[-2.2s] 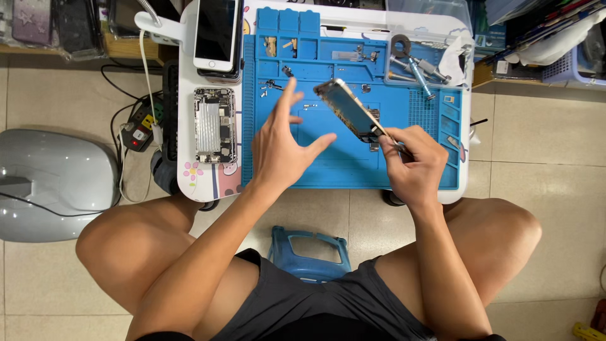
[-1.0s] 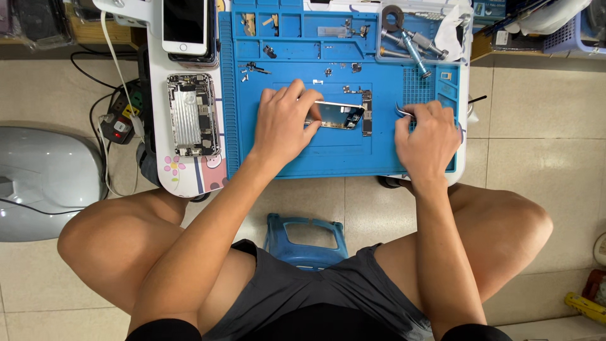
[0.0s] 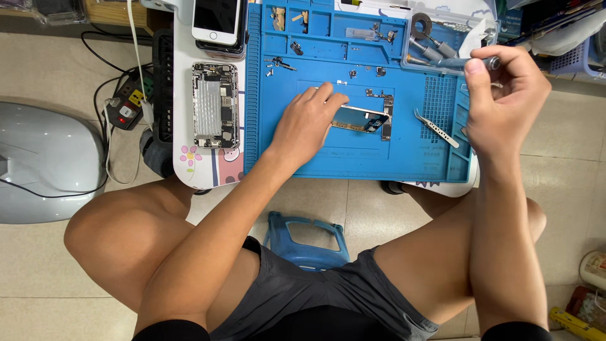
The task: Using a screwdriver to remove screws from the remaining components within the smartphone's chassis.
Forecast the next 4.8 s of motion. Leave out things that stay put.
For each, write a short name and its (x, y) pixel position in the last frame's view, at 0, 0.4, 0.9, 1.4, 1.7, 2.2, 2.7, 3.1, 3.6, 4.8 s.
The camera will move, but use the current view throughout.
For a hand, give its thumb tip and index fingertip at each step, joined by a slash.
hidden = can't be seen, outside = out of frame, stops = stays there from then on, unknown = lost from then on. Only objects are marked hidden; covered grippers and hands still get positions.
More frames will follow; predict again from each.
smartphone chassis: (355, 118) (346, 118) (343, 117) (341, 117) (341, 118) (342, 118) (339, 116) (340, 117) (338, 116) (352, 125)
blue precision screwdriver: (464, 64) (371, 106) (364, 105) (363, 107) (363, 107) (363, 107) (359, 108) (358, 110) hidden (387, 112)
left hand: (321, 119)/(343, 100) (324, 123)/(340, 105) (325, 125)/(339, 104) (323, 125)/(338, 106) (323, 125)/(338, 105) (324, 125)/(337, 107) (327, 128)/(336, 110) (325, 127)/(334, 113) (324, 125)/(335, 111) (352, 126)/(357, 112)
right hand: (474, 57)/(471, 57) (358, 103)/(364, 105) (351, 103)/(358, 108) (352, 104)/(357, 108) (352, 106)/(357, 109) (350, 107)/(358, 109) (350, 108)/(354, 109) (351, 108)/(353, 110) (354, 103)/(351, 101) (405, 98)/(395, 103)

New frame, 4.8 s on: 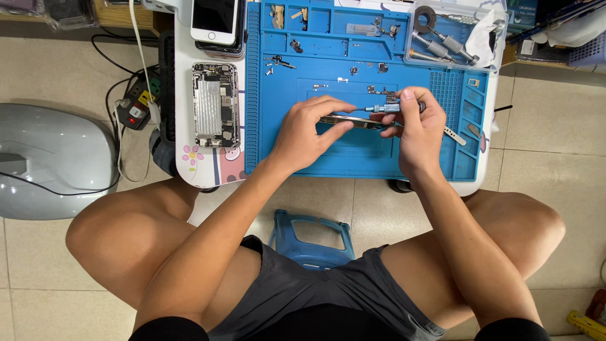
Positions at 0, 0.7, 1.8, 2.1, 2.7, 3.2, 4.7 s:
blue precision screwdriver: (388, 108) (385, 110) (414, 102) (399, 90) (395, 94) (394, 93) (397, 84)
left hand: (351, 123)/(357, 108) (351, 113)/(356, 109) (350, 115)/(357, 111) (351, 114)/(355, 109) (348, 112)/(357, 109) (346, 111)/(355, 106) (341, 124)/(354, 102)
right hand: (406, 93)/(396, 98) (405, 95)/(395, 100) (401, 90)/(400, 99) (386, 77)/(388, 88) (383, 81)/(383, 94) (381, 80)/(382, 94) (385, 71)/(385, 81)

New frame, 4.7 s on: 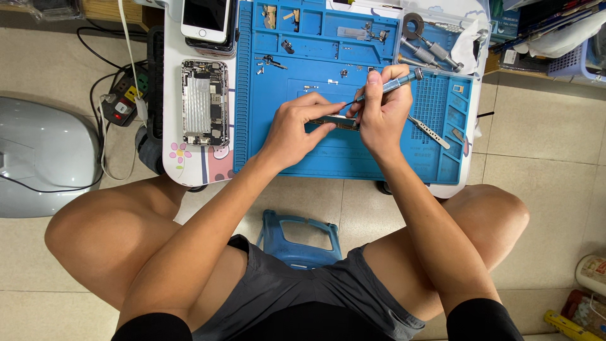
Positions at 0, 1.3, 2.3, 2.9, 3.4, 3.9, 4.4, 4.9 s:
blue precision screwdriver: (387, 87) (366, 105) (359, 101) (356, 104) (374, 106) (371, 102) (365, 98) (363, 103)
left hand: (332, 124)/(345, 104) (319, 122)/(337, 99) (319, 122)/(328, 106) (314, 122)/(318, 117) (321, 119)/(329, 111) (323, 119)/(326, 112) (322, 115)/(330, 103) (324, 117)/(331, 106)
right hand: (376, 74)/(375, 84) (349, 102)/(347, 111) (345, 98)/(351, 104) (344, 101)/(349, 109) (362, 104)/(366, 110) (361, 103)/(362, 108) (355, 98)/(357, 108) (351, 104)/(354, 113)

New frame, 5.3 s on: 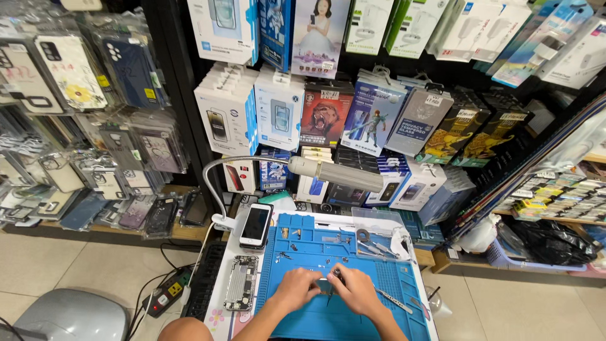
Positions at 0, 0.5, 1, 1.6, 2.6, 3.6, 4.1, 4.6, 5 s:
blue precision screwdriver: (336, 275) (338, 278) (355, 277) (349, 283) (352, 279) (350, 273) (354, 275) (348, 276) (344, 280)
right hand: (327, 274)/(333, 285) (330, 276)/(334, 284) (349, 273)/(348, 280) (340, 280)/(342, 286) (345, 278)/(345, 286) (344, 269)/(345, 278) (346, 272)/(348, 279) (341, 277)/(344, 280) (336, 278)/(340, 281)

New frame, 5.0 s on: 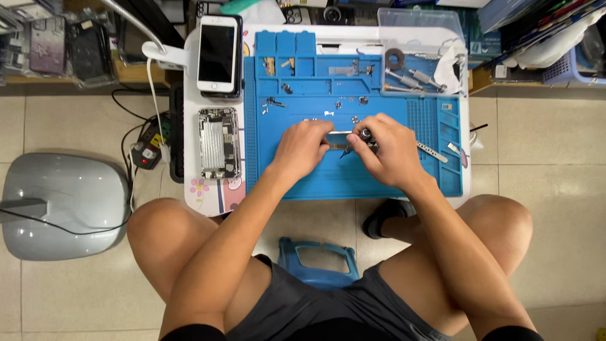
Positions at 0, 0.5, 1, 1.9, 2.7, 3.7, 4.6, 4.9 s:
blue precision screwdriver: (363, 136) (362, 130) (359, 132) (356, 132) (355, 133) (354, 134) (348, 131) (341, 128)
right hand: (351, 135)/(357, 138) (348, 127)/(355, 132) (346, 129)/(353, 133) (344, 130)/(351, 134) (344, 131)/(349, 136) (341, 134)/(345, 134) (345, 130)/(342, 132) (335, 127)/(342, 130)

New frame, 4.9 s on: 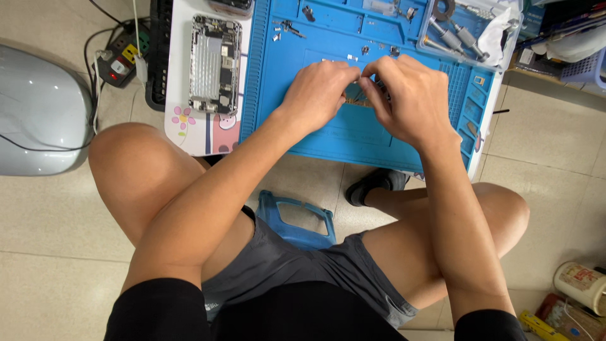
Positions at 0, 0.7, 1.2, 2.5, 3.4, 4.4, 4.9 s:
right hand: (366, 76)/(374, 80) (372, 80)/(376, 89) (383, 83)/(384, 90) (373, 78)/(378, 90) (376, 77)/(379, 85) (372, 78)/(375, 85) (370, 79)/(372, 80)

